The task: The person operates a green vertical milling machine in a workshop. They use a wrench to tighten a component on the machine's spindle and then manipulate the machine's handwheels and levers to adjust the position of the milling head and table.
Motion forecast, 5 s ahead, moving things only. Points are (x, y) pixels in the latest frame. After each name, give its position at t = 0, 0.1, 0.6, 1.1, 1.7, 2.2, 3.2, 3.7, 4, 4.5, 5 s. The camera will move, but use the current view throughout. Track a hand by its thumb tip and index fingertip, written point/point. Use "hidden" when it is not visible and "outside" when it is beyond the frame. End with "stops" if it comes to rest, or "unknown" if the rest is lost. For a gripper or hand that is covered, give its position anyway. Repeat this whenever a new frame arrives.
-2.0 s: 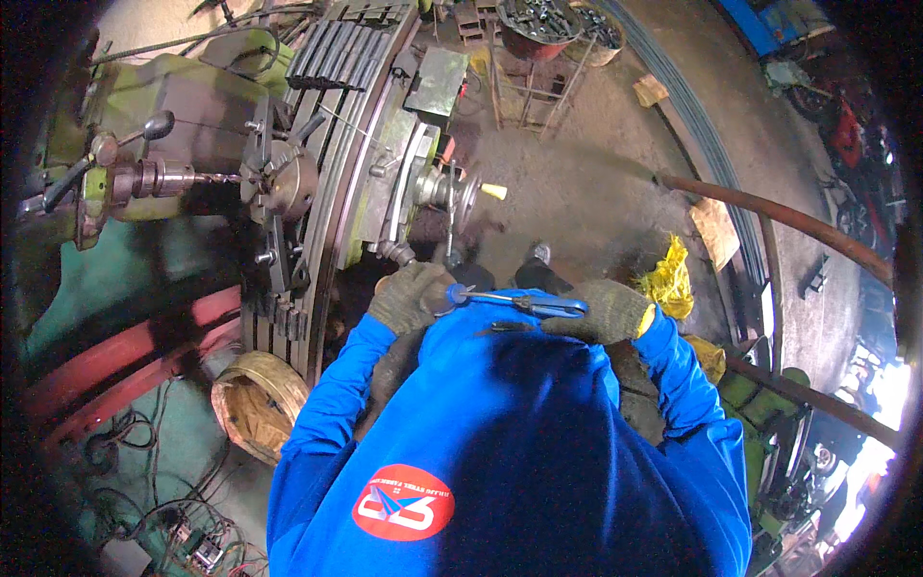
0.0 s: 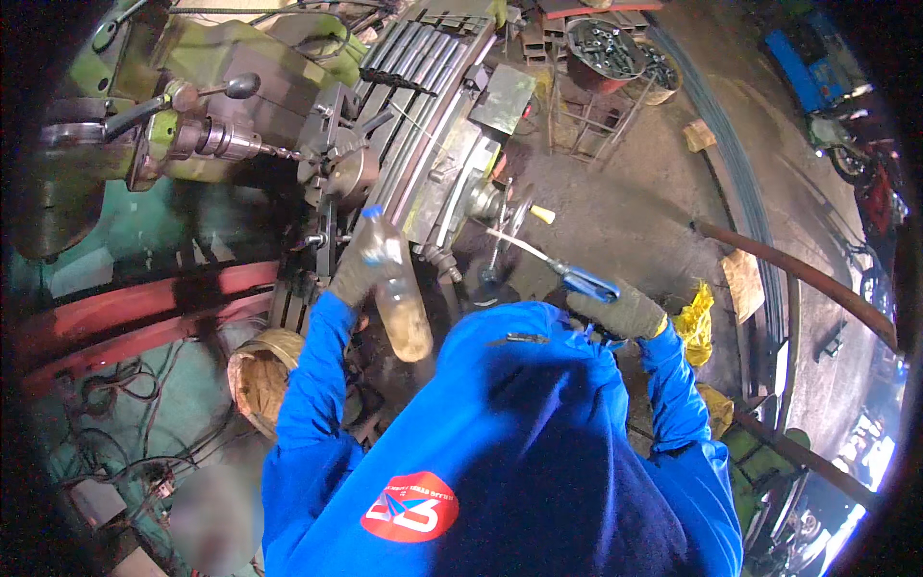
plastic bottle of brown liquid with blue cap: (395, 288) (386, 281) (320, 192) (361, 192) (377, 128) outside outside stops
blue air blow gun with long metal nozzle: (577, 277) (587, 274) (591, 278) (591, 275) (591, 275) (618, 273) (623, 266) (592, 251) (551, 245) (550, 270) (549, 269)
left hand: (401, 263)/(401, 237) (374, 226)/(393, 221) (349, 121)/(388, 126) (328, 166)/(329, 149) (381, 113)/(334, 99) outside outside (567, 259)/(577, 242) (561, 279)/(572, 264) (559, 319)/(577, 294) (538, 312)/(549, 286)
right hand: (569, 307)/(567, 306) (575, 296)/(572, 303) (581, 297)/(579, 306) (578, 295)/(576, 294) (578, 293)/(578, 289) (601, 281)/(598, 286) (603, 273)/(604, 267) (574, 272)/(568, 261) (546, 292)/(540, 266) (562, 279)/(540, 276) (541, 305)/(536, 277)

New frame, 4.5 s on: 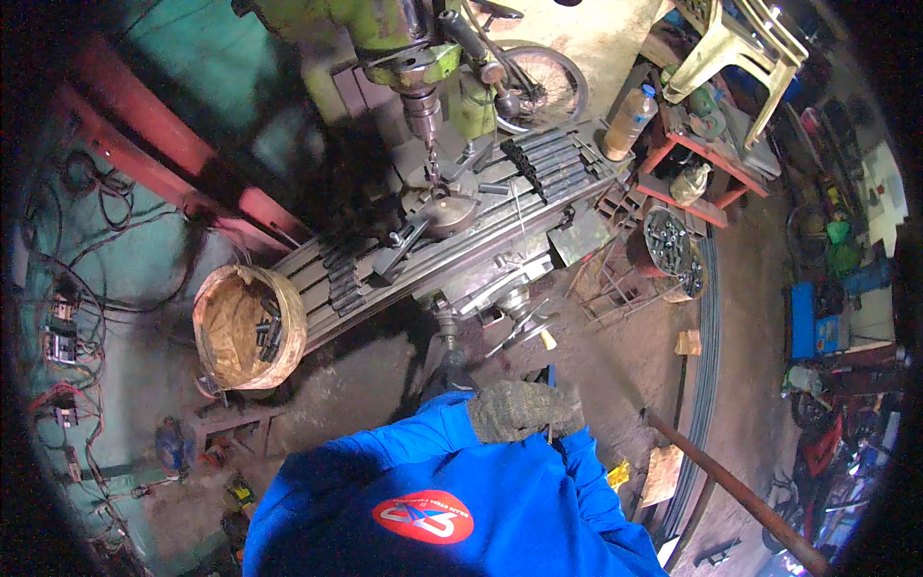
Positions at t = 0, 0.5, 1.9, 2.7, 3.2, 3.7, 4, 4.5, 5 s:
blue air blow gun with long metal nozzle: (551, 382) (550, 381) (532, 301) (534, 289) (539, 309) (529, 313) (535, 329) (549, 335) (556, 317)
thin bent metal rod: (518, 209) (518, 209) (518, 209) (518, 209) (518, 209) (489, 206) (485, 195) (502, 191) (501, 247)
left hand: (545, 420)/(569, 408) (534, 407)/(553, 392) (426, 231)/(425, 225) (478, 253)/(471, 251) (528, 253)/(520, 249) (498, 264)/(496, 252) (493, 230)/(492, 228) (500, 214)/(500, 218) (479, 286)/(486, 279)
right hand: (550, 394)/(532, 383) (521, 405)/(526, 383) (500, 312)/(508, 316) (519, 295)/(528, 304) (529, 318)/(533, 323) (519, 328)/(526, 318) (521, 341)/(524, 332) (535, 347)/(538, 339) (541, 325)/(545, 332)

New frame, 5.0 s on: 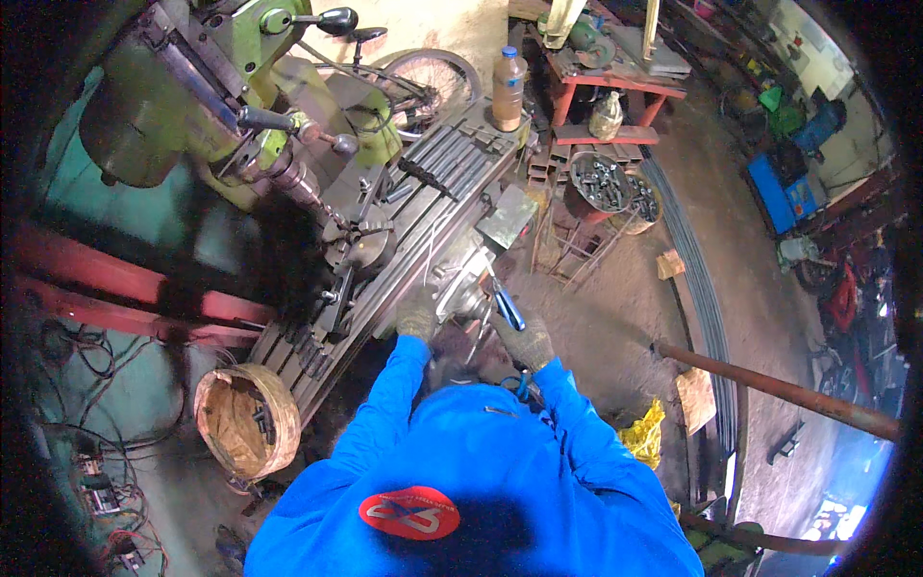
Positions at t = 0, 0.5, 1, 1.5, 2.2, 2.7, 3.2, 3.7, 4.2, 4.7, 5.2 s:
blue air blow gun with long metal nozzle: (506, 304) (503, 299) (410, 259) (389, 261) (442, 301) (375, 260) (380, 247) (382, 233) (379, 235) (372, 244) (374, 235)
thin bent metal rod: (428, 263) (436, 260) (403, 219) (404, 229) hidden hidden hidden hidden hidden hidden hidden
left hand: (429, 304)/(433, 294) (436, 319)/(434, 309) (416, 267)/(420, 272) (420, 271)/(421, 275) (394, 287)/(400, 284) (370, 258)/(357, 260) (371, 252)/(366, 255) (372, 239)/(369, 242) (379, 240)/(367, 238) (361, 234)/(351, 228) (346, 228)/(348, 226)
right hand: (493, 319)/(503, 323) (488, 316)/(495, 319) (400, 283)/(406, 264) (383, 285)/(393, 255) (431, 317)/(440, 309) (369, 281)/(386, 285) (373, 277)/(371, 264) (369, 254)/(393, 267) (376, 256)/(390, 263) (361, 259)/(384, 275) (364, 256)/(386, 268)

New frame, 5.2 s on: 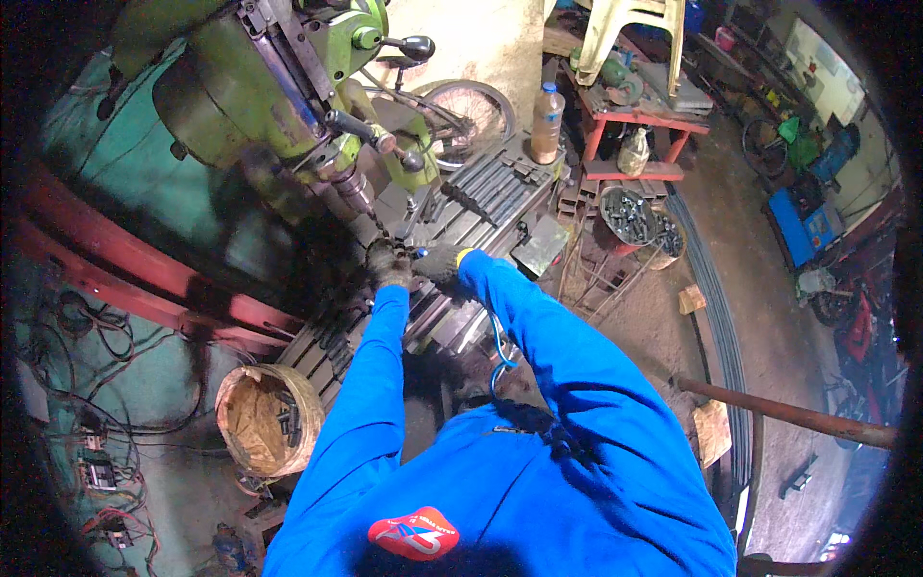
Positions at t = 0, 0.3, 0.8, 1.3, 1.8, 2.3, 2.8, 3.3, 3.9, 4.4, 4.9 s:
blue air blow gun with long metal nozzle: (420, 251) (420, 251) (428, 232) (435, 237) (407, 246) (427, 241) (414, 245) (476, 248) (564, 323) (593, 324) (599, 330)
thin bent metal rod: hidden hidden hidden hidden hidden hidden hidden (440, 255) (439, 248) (424, 251) (403, 275)
left hand: (388, 244)/(390, 243) (384, 237)/(387, 237) (394, 237)/(393, 239) (421, 241)/(406, 238) (409, 249)/(385, 243) (398, 239)/(397, 236) (408, 250)/(391, 245) (433, 279)/(422, 273) (456, 278)/(450, 272) (441, 275)/(431, 266) (408, 286)/(405, 290)
right hand: (410, 269)/(429, 283) (409, 267)/(434, 277) (429, 266)/(421, 260) (436, 258)/(439, 258) (443, 265)/(420, 261) (456, 247)/(454, 240) (437, 255)/(442, 248) (470, 275)/(474, 277) (544, 334)/(546, 327) (573, 336)/(569, 335) (581, 340)/(580, 337)

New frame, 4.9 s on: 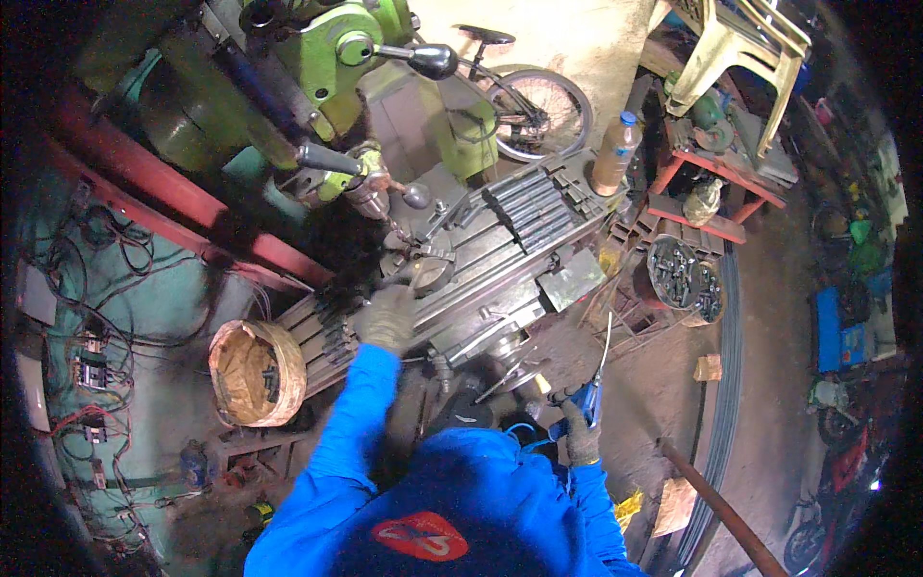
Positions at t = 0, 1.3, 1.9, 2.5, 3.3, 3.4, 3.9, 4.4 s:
blue air blow gun with long metal nozzle: (590, 398) (575, 391) (568, 387) (576, 397) (573, 395) stops
thin bent metal rod: (415, 276) (300, 285) stops
left hand: (411, 296)/(409, 296) (399, 259)/(399, 249) (403, 272)/(406, 259) unknown
right hand: (567, 403)/(570, 397) (548, 389)/(555, 382) (544, 385)/(548, 380) (551, 395)/(563, 386) (547, 391)/(554, 387) stops

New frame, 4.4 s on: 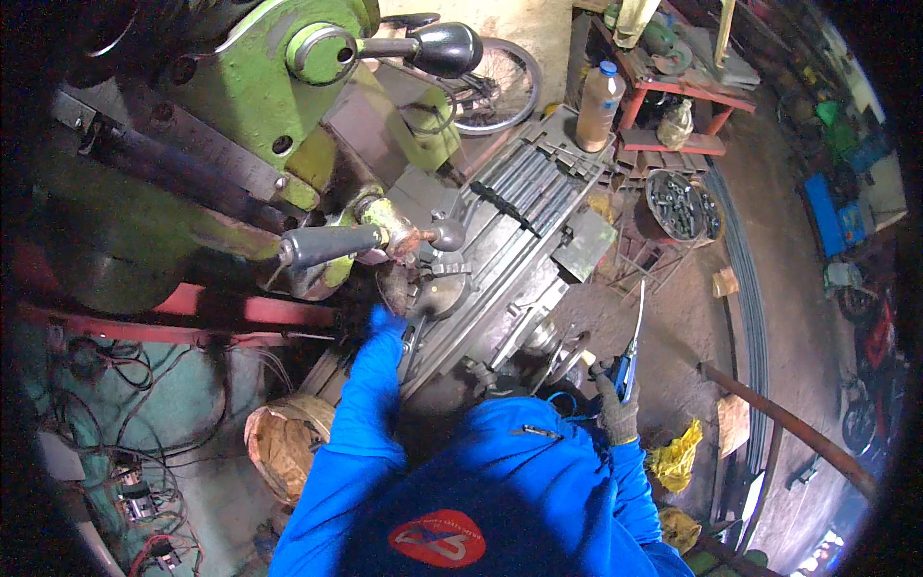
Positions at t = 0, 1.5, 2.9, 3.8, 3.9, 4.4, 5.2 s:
blue air blow gun with long metal nozzle: (626, 371) (457, 294) (433, 285) (454, 283) (448, 283) (440, 277) (462, 290)
right hand: (601, 374)/(605, 367) (445, 307)/(461, 313) (425, 305)/(463, 307) (444, 298)/(478, 317) (442, 300)/(476, 318) (434, 301)/(464, 308) (449, 306)/(476, 324)

